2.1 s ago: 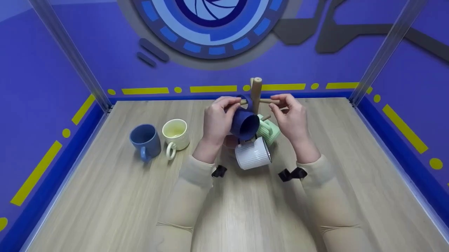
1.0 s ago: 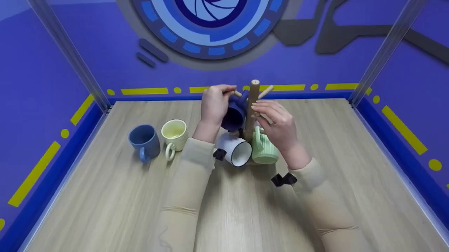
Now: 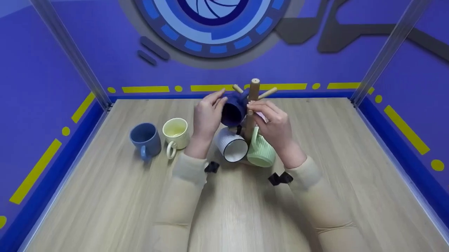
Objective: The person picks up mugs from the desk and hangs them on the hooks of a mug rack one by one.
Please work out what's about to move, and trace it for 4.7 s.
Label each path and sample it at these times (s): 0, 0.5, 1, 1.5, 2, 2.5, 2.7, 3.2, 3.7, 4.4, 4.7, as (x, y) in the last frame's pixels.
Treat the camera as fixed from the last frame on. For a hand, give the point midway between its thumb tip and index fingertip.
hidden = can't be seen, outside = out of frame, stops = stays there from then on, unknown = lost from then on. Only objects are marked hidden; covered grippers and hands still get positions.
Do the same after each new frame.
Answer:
cream embossed mug: (176, 134) (176, 134) (176, 134) (179, 133) (184, 140) (186, 144) (189, 147) (210, 161) (230, 151) (247, 134) (247, 134)
left hand: (228, 96) (188, 129) (174, 156) (171, 148) (174, 137) (176, 135) (179, 135) (202, 144) (219, 129) (237, 135) (237, 134)
right hand: (251, 112) (250, 112) (250, 112) (250, 112) (250, 112) (254, 112) (253, 117) (222, 162) (240, 156) (259, 138) (259, 138)

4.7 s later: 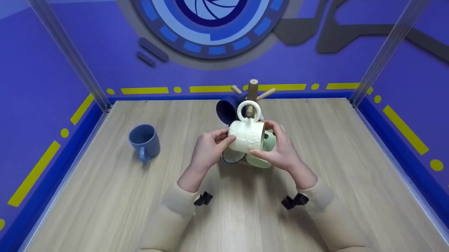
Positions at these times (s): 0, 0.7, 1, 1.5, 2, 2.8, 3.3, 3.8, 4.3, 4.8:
cream embossed mug: (246, 135) (248, 135) (253, 136) (254, 138) (253, 138) (233, 126) (233, 116) (231, 113) stops
left hand: (236, 135) (241, 120) (258, 114) (258, 113) (257, 114) (238, 103) (236, 94) (236, 90) (213, 97) (142, 135)
right hand: (258, 139) (259, 140) (259, 140) (268, 115) (272, 92) (271, 110) (258, 115) (250, 115) stops

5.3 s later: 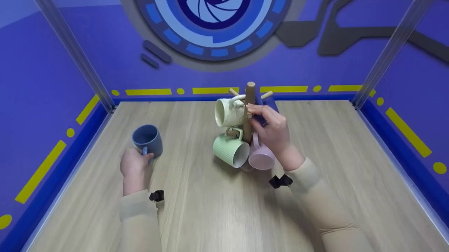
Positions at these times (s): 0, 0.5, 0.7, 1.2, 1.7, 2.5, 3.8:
steel blue mug: (147, 141) (149, 142) (153, 146) (171, 146) (200, 159) (219, 147) (246, 133)
left hand: (152, 160) (146, 153) (146, 150) (162, 146) (194, 154) (200, 142) (230, 134)
right hand: (251, 116) (251, 116) (254, 115) (217, 148) (208, 158) (231, 148) (262, 134)

